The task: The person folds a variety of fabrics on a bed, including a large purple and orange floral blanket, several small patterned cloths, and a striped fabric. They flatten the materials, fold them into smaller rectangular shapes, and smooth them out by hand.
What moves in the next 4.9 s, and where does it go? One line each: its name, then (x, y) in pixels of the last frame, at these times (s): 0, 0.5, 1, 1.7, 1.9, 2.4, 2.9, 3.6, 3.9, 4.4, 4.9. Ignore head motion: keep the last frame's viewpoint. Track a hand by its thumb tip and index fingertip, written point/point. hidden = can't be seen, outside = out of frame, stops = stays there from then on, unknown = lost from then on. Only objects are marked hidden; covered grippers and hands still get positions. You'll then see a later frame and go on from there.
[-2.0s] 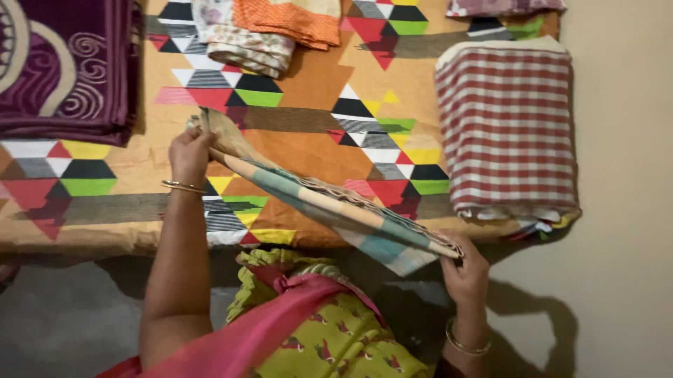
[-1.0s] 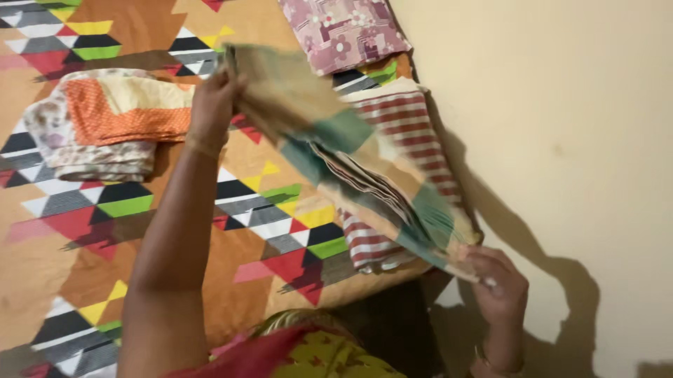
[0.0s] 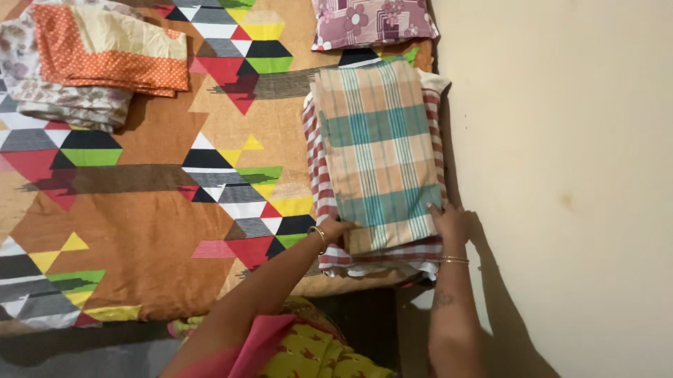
peach and teal plaid cloth: (376, 155) (377, 164) (388, 119) (395, 160) (394, 157) (403, 157) (403, 175) (397, 169) (397, 169) (401, 168) (391, 156)
left hand: (357, 224)/(345, 223) (347, 258)/(347, 254) (354, 108)/(359, 117) (346, 240)/(339, 246) (347, 222)/(338, 223) (354, 222)/(348, 226) (372, 255)/(370, 256) (358, 225)/(364, 193) (353, 224)/(361, 197) (348, 222)/(355, 199) (347, 221)/(349, 187)
right hand: (430, 204)/(442, 203) (428, 235)/(442, 229) (480, 128)/(473, 134) (428, 254)/(444, 236) (437, 238)/(446, 235) (445, 230)/(451, 239) (453, 244)/(465, 240) (365, 171)/(384, 153) (359, 165)/(380, 150) (356, 105)/(370, 94) (353, 101)/(354, 84)

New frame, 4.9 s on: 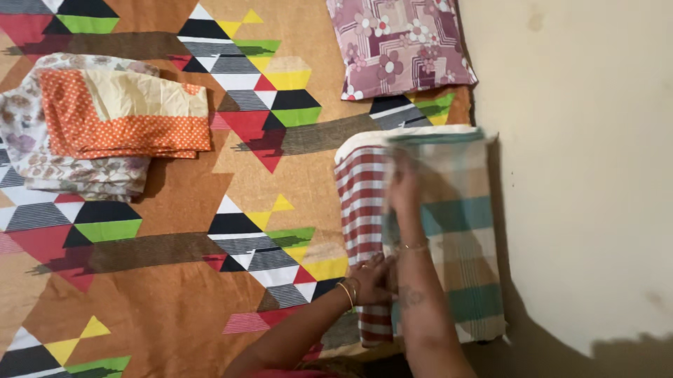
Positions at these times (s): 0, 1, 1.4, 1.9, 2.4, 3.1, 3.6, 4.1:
left hand: (395, 301)/(391, 257) (441, 281)/(432, 246) (434, 280)/(415, 245) (412, 318)/(388, 271) (379, 319)/(366, 290) outside/(181, 365) (133, 376)/(106, 340) (75, 314)/(48, 280)
right hand: (396, 169)/(397, 151) (435, 250)/(459, 244) (434, 258)/(458, 239) (483, 302)/(503, 289) (416, 332)/(409, 306) (351, 351)/(384, 307) (335, 313)/(380, 303) (109, 338)/(124, 308)

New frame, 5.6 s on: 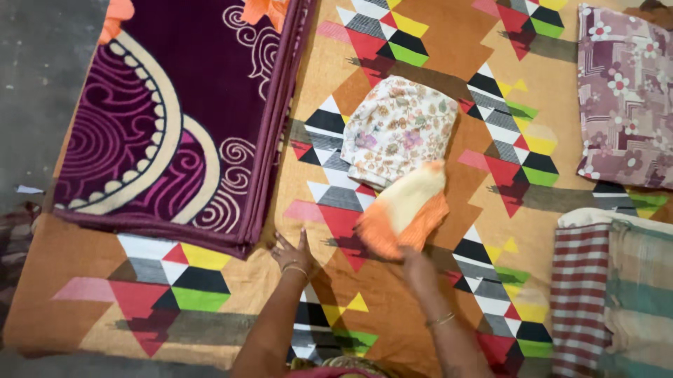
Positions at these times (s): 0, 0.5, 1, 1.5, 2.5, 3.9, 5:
orange polka-dot and cream cloth: (404, 212) (382, 272) stops
purple and orange floral blanket: (184, 100) (184, 100) (184, 100) (184, 100) (184, 100) (224, 79) (229, 89)
left hand: (307, 255)/(302, 226) outside outside outside (91, 337)/(49, 294) (78, 213)/(87, 190) (112, 296)/(124, 259)
right hand: (410, 249)/(401, 249) (393, 327)/(393, 311) (426, 375)/(426, 357) (394, 372)/(393, 351) (282, 239)/(293, 216) (243, 234)/(256, 230) (203, 315)/(231, 298)

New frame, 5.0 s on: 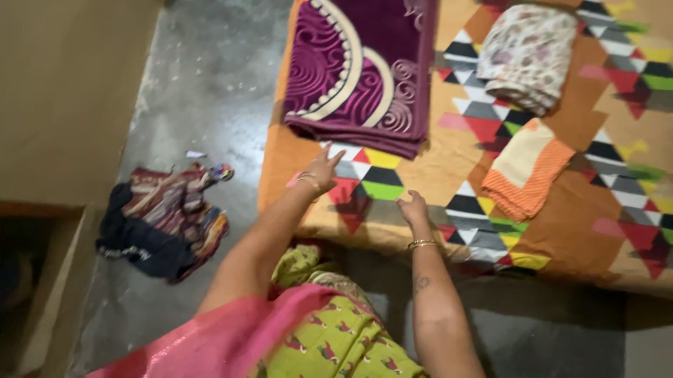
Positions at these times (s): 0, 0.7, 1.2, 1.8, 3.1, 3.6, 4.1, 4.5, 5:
purple and orange floral blanket: (363, 61) (363, 61) (363, 61) (363, 61) (363, 61) (363, 61) (349, 32) (348, 30) (348, 1)
left hand: (333, 178)/(345, 146) (208, 137)/(208, 95) (221, 79)/(237, 44) (294, 1)/outside (349, 14)/(377, 20) outside/(417, 3) outside outside outside
right hand: (395, 195)/(410, 185) (295, 191)/(320, 179) (286, 185)/(319, 172) (355, 121)/(381, 125) (355, 44)/(375, 54) (393, 91)/(425, 99) (394, 95)/(415, 107) (390, 100)/(408, 102) (360, 54)/(382, 58)

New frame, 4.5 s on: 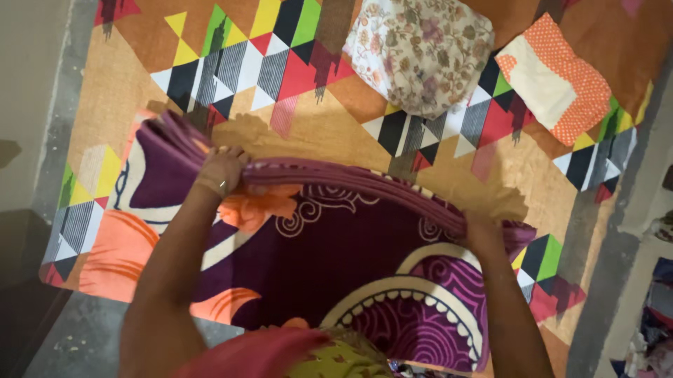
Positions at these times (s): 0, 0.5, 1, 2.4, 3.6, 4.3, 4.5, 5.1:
purple and orange floral blanket: (310, 247) (315, 276) (342, 107) (320, 200) (339, 218) (332, 217) (328, 214) (328, 220)
left hand: (239, 175)/(247, 161) (189, 249)/(192, 227) outside (228, 274)/(213, 255) (190, 271)/(177, 260) (138, 229)/(149, 223) (137, 217)/(151, 214) (156, 225)/(159, 208)
right hand: (461, 240)/(464, 217) (487, 323)/(490, 292) unknown

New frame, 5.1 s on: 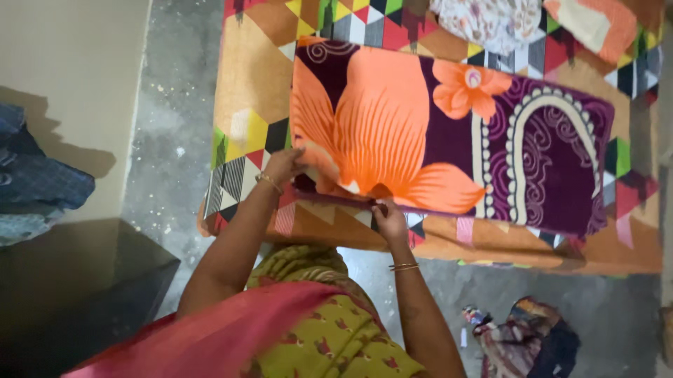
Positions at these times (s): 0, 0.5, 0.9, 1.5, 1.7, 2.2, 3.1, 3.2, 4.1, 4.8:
purple and orange floral blanket: (447, 136) (433, 138) (418, 133) (416, 134) (411, 130) (411, 123) (413, 122) (415, 126) (415, 108) (414, 114)
left hand: (306, 161)/(301, 150) (288, 162)/(291, 166) (291, 173)/(294, 174) (306, 170)/(314, 169) (304, 188)/(306, 188) (307, 177)/(301, 177) (319, 150)/(340, 145) (317, 151)/(337, 146) (312, 155)/(331, 154) (288, 145)/(300, 137)
right hand: (373, 208)/(378, 202) (325, 244)/(325, 241) (296, 202)/(294, 198) (313, 189)/(317, 187) (307, 193)/(311, 189) (306, 188)/(305, 185) (321, 184)/(320, 186) (310, 190)/(309, 194) (313, 174)/(314, 171) (343, 188)/(338, 181)

